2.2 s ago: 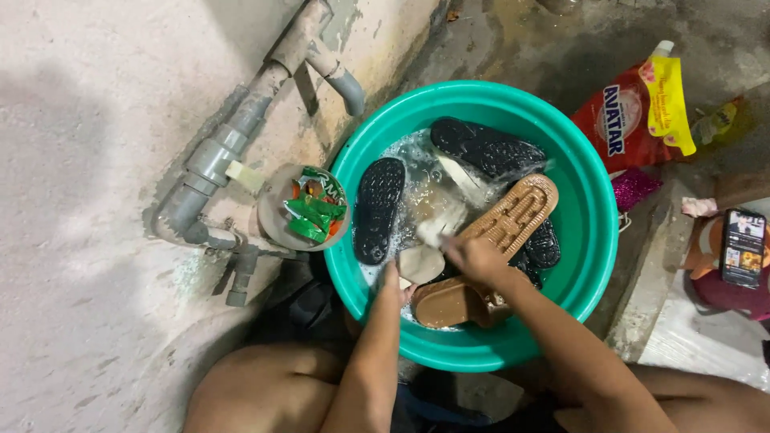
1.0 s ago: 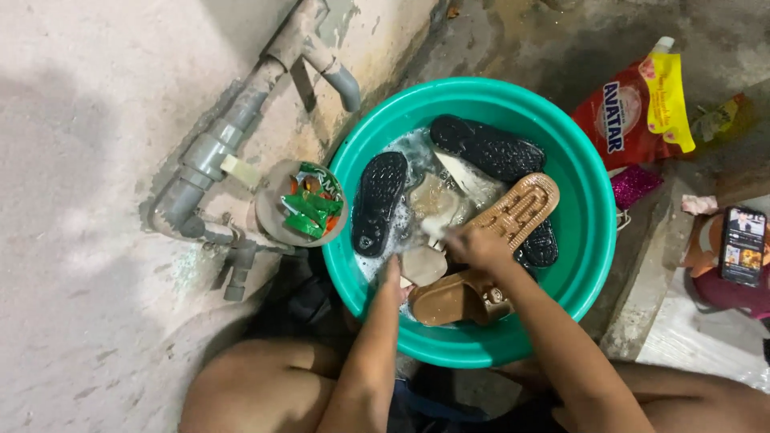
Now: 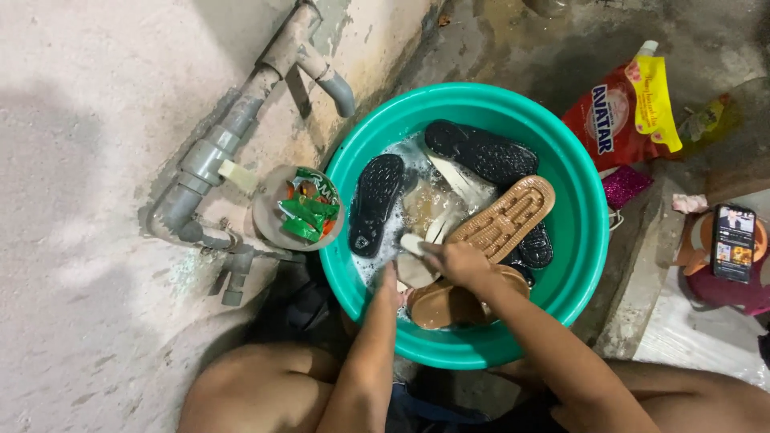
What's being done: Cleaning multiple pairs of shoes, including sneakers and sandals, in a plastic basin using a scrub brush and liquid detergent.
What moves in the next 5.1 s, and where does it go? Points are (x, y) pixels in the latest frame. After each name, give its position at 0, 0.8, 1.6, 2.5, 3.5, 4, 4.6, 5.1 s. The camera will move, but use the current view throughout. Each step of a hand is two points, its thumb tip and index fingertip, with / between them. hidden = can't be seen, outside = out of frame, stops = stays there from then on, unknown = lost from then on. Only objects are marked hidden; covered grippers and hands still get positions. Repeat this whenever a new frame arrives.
white scrub brush with grey handle: (419, 247) (432, 243) (432, 239) (432, 233) (418, 241) (440, 217) (438, 236) (443, 222)
left hand: (389, 261)/(396, 268) (389, 258)/(394, 270) (376, 251)/(391, 265) (375, 253)/(388, 263) (374, 251)/(387, 263) (377, 254)/(388, 267) stops
right hand: (430, 260)/(421, 249) (445, 254)/(438, 244) (439, 255)/(434, 243) (434, 249)/(442, 250) (421, 253)/(430, 254) (436, 228)/(436, 223) (427, 249)/(434, 246) (439, 237)/(437, 229)

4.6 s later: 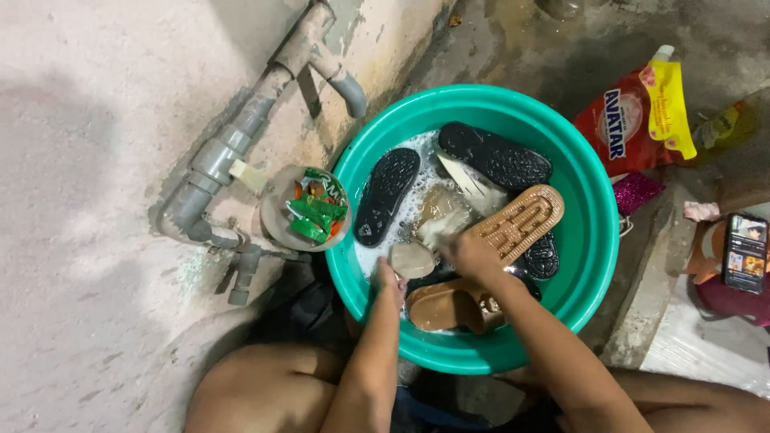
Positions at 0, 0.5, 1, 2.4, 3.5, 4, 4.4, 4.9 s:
white scrub brush with grey handle: (443, 241) (448, 226) (447, 232) (454, 224) (442, 222) (437, 232) (438, 229) (447, 222)
right hand: (431, 254)/(439, 250) (444, 242)/(442, 233) (446, 248)/(443, 237) (447, 236)/(457, 240) (444, 240)/(445, 236) (437, 243)/(437, 241) (433, 244)/(438, 245) (436, 240)/(449, 248)

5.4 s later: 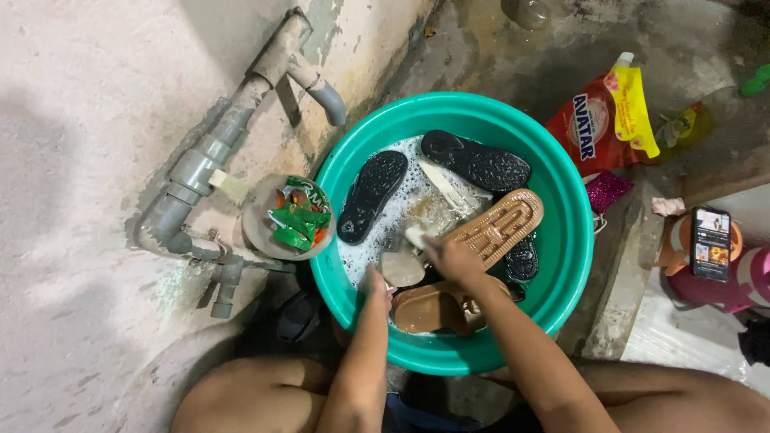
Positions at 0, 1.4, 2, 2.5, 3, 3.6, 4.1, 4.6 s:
tan and cream high-top sneaker: (416, 244) (413, 237) stops
white scrub brush with grey handle: (421, 241) (399, 253) (401, 255) (420, 229) (401, 248) (390, 255) (393, 257) (396, 261)
left hand: (369, 263)/(380, 269) (375, 248)/(379, 266) (364, 243)/(371, 250) (367, 242)/(378, 250) (360, 243)/(388, 260) (378, 243)/(401, 259) (375, 247)/(396, 257) (374, 247)/(401, 263)
right hand: (425, 252)/(421, 242) (399, 273)/(393, 257) (395, 263)/(399, 261) (421, 244)/(419, 231) (403, 268)/(400, 247) (390, 278)/(391, 265) (389, 285)/(397, 279) (397, 275)/(402, 271)

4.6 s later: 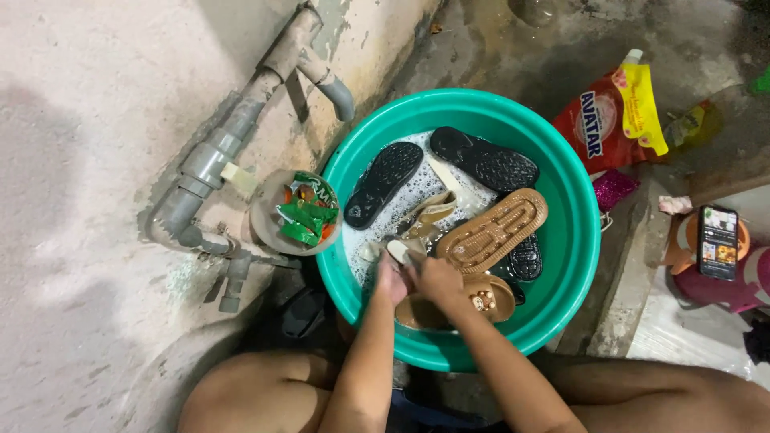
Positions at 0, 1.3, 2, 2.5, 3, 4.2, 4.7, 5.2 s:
tan and cream high-top sneaker: (415, 230) (417, 230) (428, 231) (449, 175) (455, 169) (429, 106) (427, 135) (415, 137)
white scrub brush with grey handle: (403, 255) (464, 244) (462, 173) (460, 150) (479, 127) (492, 68) (466, 108) (463, 126)
left hand: (381, 241)/(408, 257) (385, 251)/(380, 256) (424, 200)/(416, 201) (457, 158)/(445, 159) (459, 145)/(470, 153) (443, 70)/(401, 63) (382, 44)/(394, 55) (384, 68)/(400, 72)
right hand: (405, 269)/(409, 265) (468, 253)/(477, 244) (468, 189)/(487, 187) (449, 200)/(463, 175) (456, 164)/(473, 152) (463, 118)/(491, 108) (470, 118)/(503, 126) (469, 136)/(504, 140)

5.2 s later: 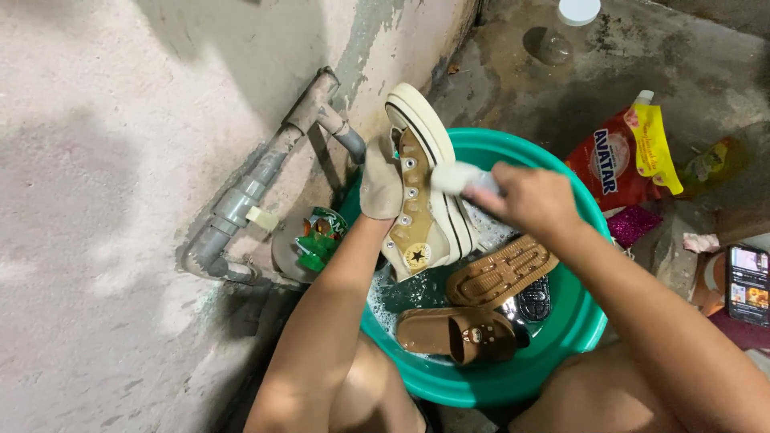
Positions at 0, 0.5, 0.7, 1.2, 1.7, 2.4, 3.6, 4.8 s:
tan and cream high-top sneaker: (421, 186) (419, 183) (423, 182) (413, 174) (416, 178) (430, 194) (449, 191) (477, 184)
white scrub brush with grey handle: (463, 182) (462, 209) (457, 190) (467, 216) (474, 174) (476, 188) (498, 149) (524, 135)
left hand: (392, 128)/(409, 128) (396, 111)/(419, 117) (399, 110)/(424, 114) (369, 111)/(397, 108) (382, 127)/(405, 125) (382, 171)/(395, 170) (427, 168)/(430, 167) (454, 148)/(472, 160)
right hand: (468, 192)/(503, 194) (466, 215)/(500, 213) (459, 204)/(491, 210) (470, 225)/(507, 214) (476, 187)/(506, 195) (480, 203)/(518, 198) (455, 201)/(487, 188) (481, 173)/(509, 178)

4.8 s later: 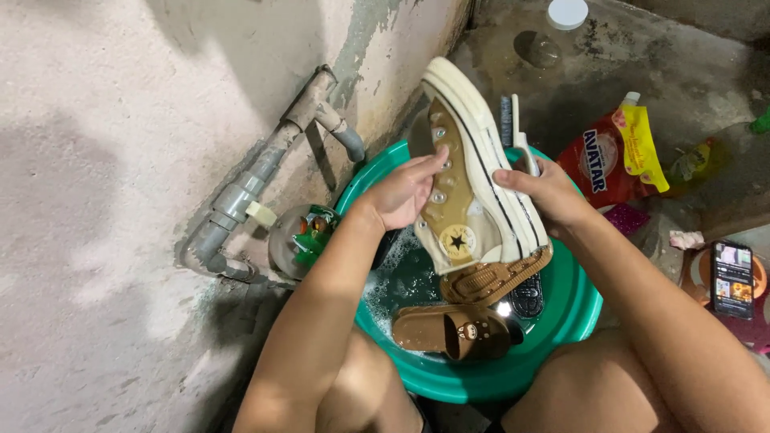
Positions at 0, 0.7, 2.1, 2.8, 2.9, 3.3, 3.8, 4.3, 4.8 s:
tan and cream high-top sneaker: (472, 180) (434, 196) (438, 205) (435, 208) (435, 206) (432, 207) (428, 204) (423, 201) (423, 200)
white scrub brush with grey handle: (516, 132) (471, 193) (457, 232) (465, 197) (456, 214) (457, 218) (441, 246) (434, 254) (443, 243)
left hand: (449, 145)/(466, 158) (462, 166)/(440, 185) (442, 157)/(446, 169) (447, 153)/(445, 176) (444, 148)/(444, 173) (440, 150)/(440, 173) (432, 148)/(437, 166) (423, 141)/(427, 163) (410, 139)/(421, 161)
right hand: (475, 169)/(502, 174) (476, 200)/(508, 208) (460, 242)/(492, 248) (471, 208)/(503, 212) (461, 226)/(490, 233) (468, 222)/(497, 225) (448, 246)/(484, 252) (442, 258)/(476, 257) (448, 250)/(480, 255)

